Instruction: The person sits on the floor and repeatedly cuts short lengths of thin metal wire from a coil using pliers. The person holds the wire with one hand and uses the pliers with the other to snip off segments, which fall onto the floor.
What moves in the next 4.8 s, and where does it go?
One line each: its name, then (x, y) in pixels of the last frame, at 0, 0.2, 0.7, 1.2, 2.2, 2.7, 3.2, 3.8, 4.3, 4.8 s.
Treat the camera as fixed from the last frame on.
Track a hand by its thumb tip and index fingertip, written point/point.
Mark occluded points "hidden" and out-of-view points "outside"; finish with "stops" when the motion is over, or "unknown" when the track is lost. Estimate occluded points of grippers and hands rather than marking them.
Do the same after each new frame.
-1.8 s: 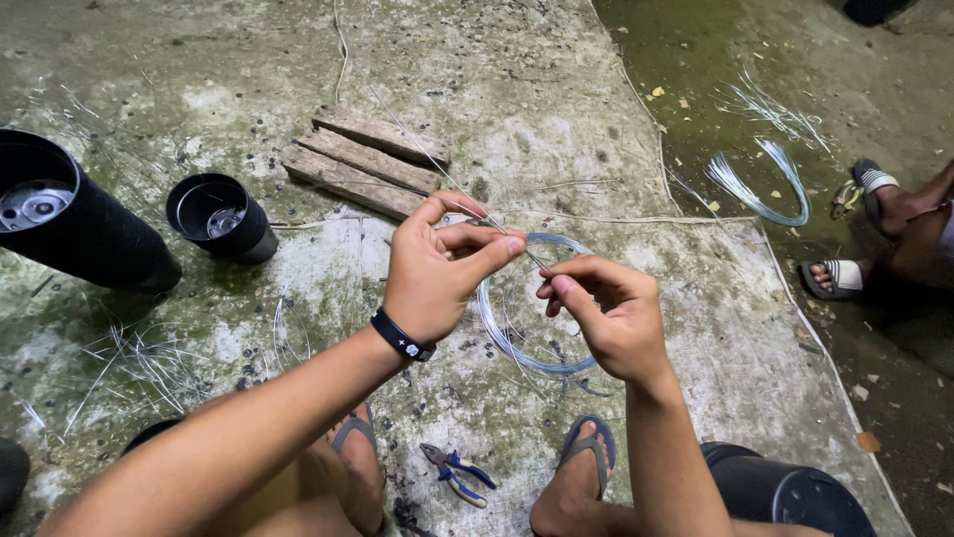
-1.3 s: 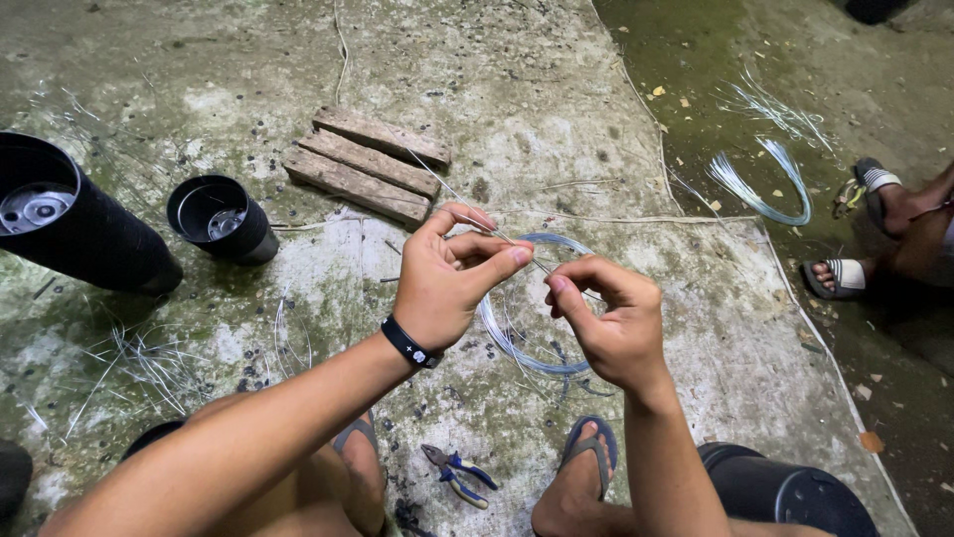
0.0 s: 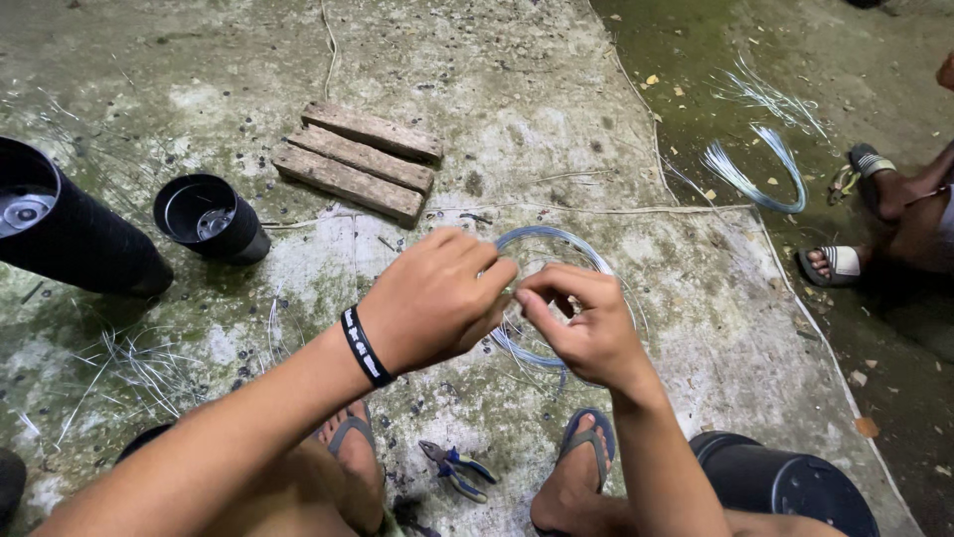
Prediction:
blue-handled pliers: (455, 467) (455, 467) (455, 467) (450, 467) (498, 309) (497, 309) (491, 299) (491, 296) (491, 296) (493, 282)
length of thin metal wire: (513, 291) (509, 297) (491, 304) (462, 279) (454, 263) (464, 268) (467, 274) (467, 273) (467, 275) (448, 267)
left hand: (510, 298)/(505, 276) (493, 314)/(492, 299) (489, 312)/(481, 307) (450, 283)/(448, 282) (448, 270)/(438, 277) (460, 275)/(449, 281) (464, 281)/(454, 284) (466, 280)/(453, 284) (462, 281)/(450, 286) (435, 288)/(437, 275)
right hand: (524, 299)/(523, 296) (515, 310)/(517, 307) (538, 312)/(547, 283) (454, 497)/(474, 454) (503, 332)/(486, 311) (499, 333)/(499, 321) (493, 324)/(493, 315) (492, 322)/(489, 311) (491, 320)/(489, 314) (488, 299)/(486, 304)

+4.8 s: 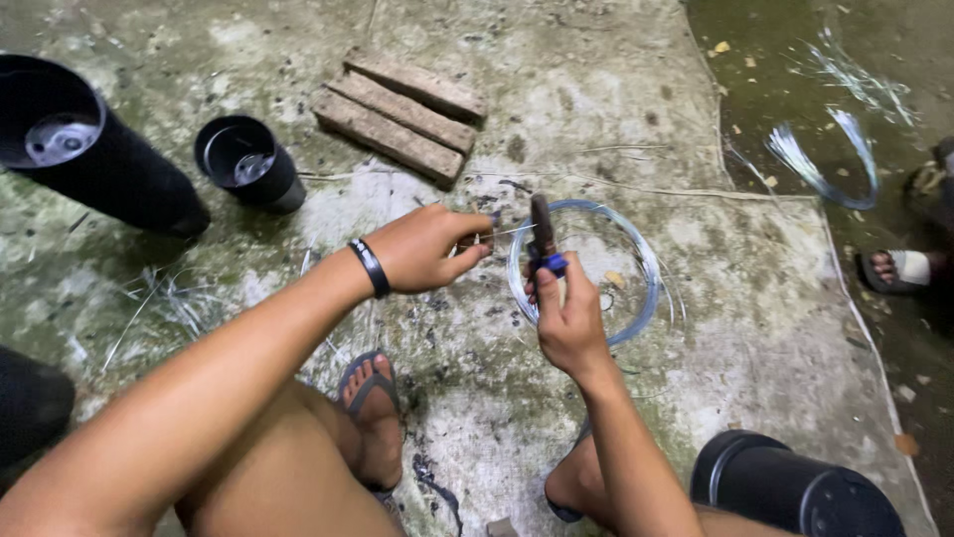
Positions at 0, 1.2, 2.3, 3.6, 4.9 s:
blue-handled pliers: (547, 254) (477, 277) (475, 300) (492, 435) (492, 435)
length of thin metal wire: (499, 233) (483, 239) (473, 232) (487, 234) (524, 316)
left hand: (483, 254)/(486, 240) (478, 249)/(489, 234) (470, 242)/(465, 245) (484, 234)/(488, 242) (516, 316)/(516, 325)
right hand: (539, 271)/(535, 275) (479, 295)/(485, 293) (478, 322)/(484, 313) (456, 350)/(448, 348) (551, 277)/(540, 254)

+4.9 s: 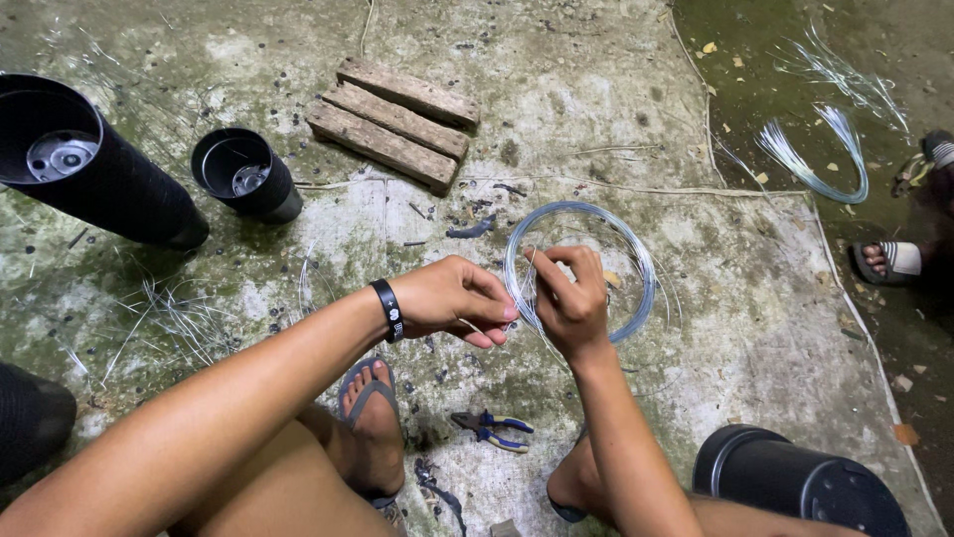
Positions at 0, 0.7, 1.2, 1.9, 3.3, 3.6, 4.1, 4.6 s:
length of thin metal wire: (517, 310) (524, 294) (520, 291) (521, 287) (514, 279) (513, 280) (512, 281) (499, 275)
left hand: (510, 310)/(510, 320) (513, 289)/(515, 295) (515, 276)/(514, 281) (513, 272)/(515, 277) (506, 269)/(509, 271) (505, 269)/(508, 272) (505, 267)/(509, 271) (498, 245)/(500, 251)
right hand: (542, 272)/(531, 249) (552, 268)/(548, 258) (518, 304)/(523, 284) (532, 292)/(529, 290) (531, 283)/(512, 287) (520, 286)/(508, 286) (514, 290)/(506, 296) (501, 328)/(496, 332)

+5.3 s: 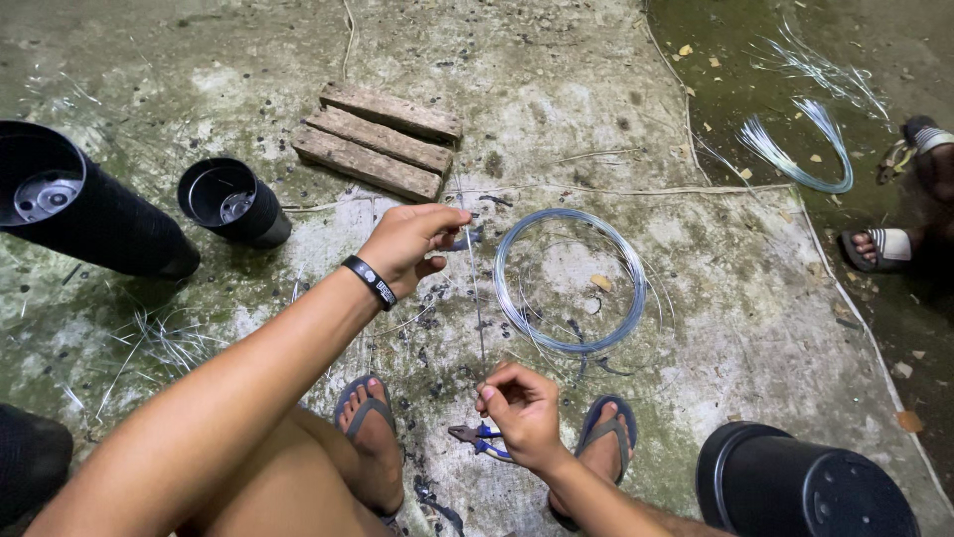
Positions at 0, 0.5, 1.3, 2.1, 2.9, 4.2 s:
length of thin metal wire: (475, 283) (499, 298) (509, 309) (495, 307) (511, 306) (491, 312)
left hand: (462, 218)/(464, 223) (495, 275)/(499, 279) (506, 297)/(511, 298) (495, 262)/(498, 266) (506, 287)/(509, 286) (494, 293)/(493, 293)
right hand: (485, 389)/(485, 392) (524, 328)/(509, 320) (513, 320)/(508, 322) (494, 349)/(494, 350) (516, 318)/(513, 318) (474, 353)/(471, 346)

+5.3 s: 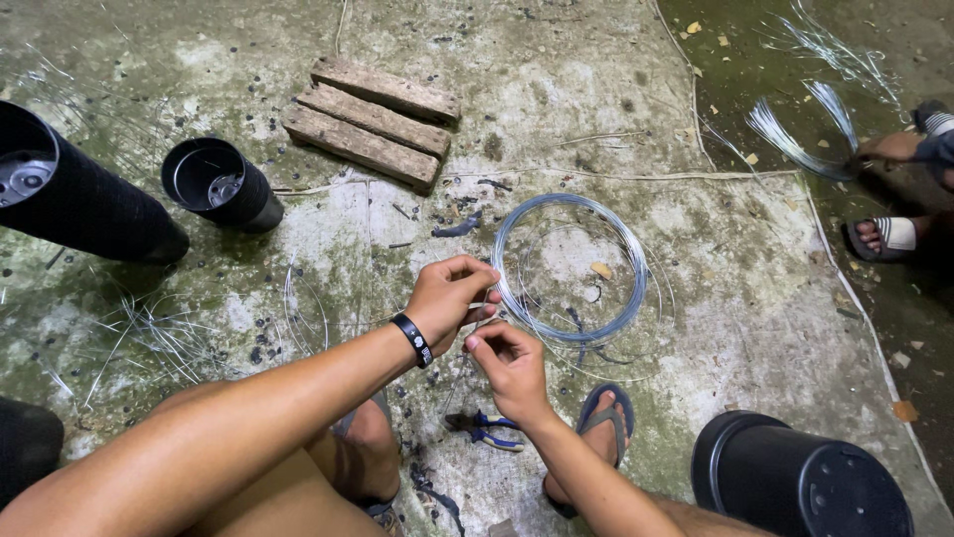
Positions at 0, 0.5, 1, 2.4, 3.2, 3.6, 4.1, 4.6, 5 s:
blue-handled pliers: (483, 427) (483, 427) (483, 427) (476, 413) (536, 314) (519, 302) stops
length of thin metal wire: (483, 312) (480, 314) (478, 313) (465, 320) (476, 314) (470, 317) stops
left hand: (493, 276)/(494, 276) (495, 279)/(497, 279) (493, 283)/(493, 282) (484, 295)/(496, 279) stops
right hand: (472, 342)/(470, 341) (463, 350)/(462, 347) (462, 342)/(460, 340) (487, 430)/(486, 416) (547, 334)/(555, 318) (532, 327)/(539, 311) (531, 322)/(536, 306) (528, 323)/(537, 308) (517, 318)/(533, 304)

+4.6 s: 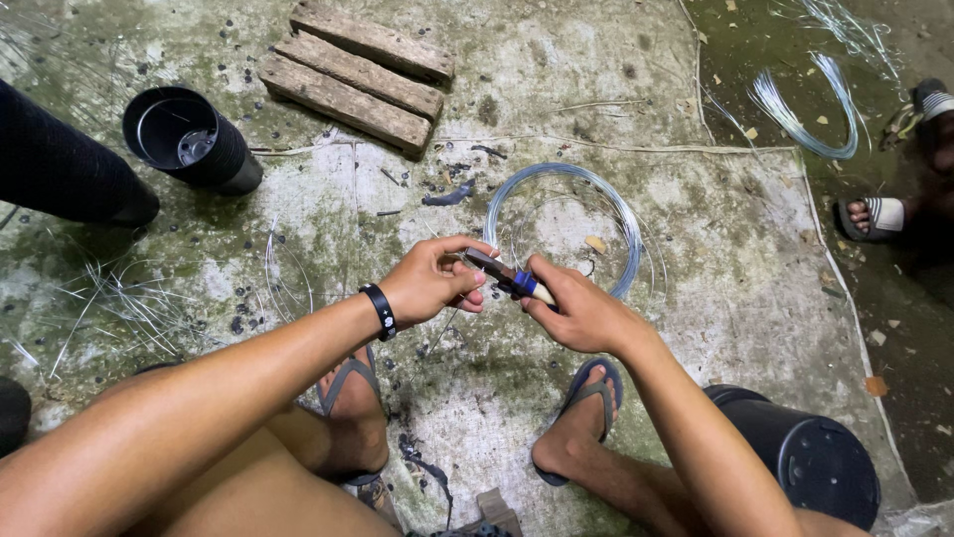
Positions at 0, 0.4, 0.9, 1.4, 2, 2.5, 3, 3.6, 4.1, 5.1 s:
blue-handled pliers: (516, 279) (513, 278) (513, 283) (511, 282) (511, 285) (522, 259) (524, 241) (524, 239) (492, 263) (468, 298)
length of thin metal wire: (459, 298) (458, 298) (457, 302) (456, 302) (456, 301) (445, 288) (388, 285) (388, 285) (388, 285) hidden
left hand: (479, 277)/(494, 257) (478, 276)/(492, 256) (480, 282)/(491, 261) (478, 280)/(491, 260) (479, 282)/(492, 262) (458, 289)/(469, 274) (372, 281)/(382, 276) (338, 234)/(343, 231) (315, 323)/(340, 288) (454, 265)/(459, 282)
right hand: (524, 304)/(534, 288) (513, 299)/(529, 284) (511, 300)/(520, 300) (511, 298)/(521, 300) (507, 305)/(516, 296) (518, 276)/(524, 276) (517, 256)/(518, 258) (516, 253)/(518, 266) (487, 279)/(495, 289) (461, 313)/(469, 300)

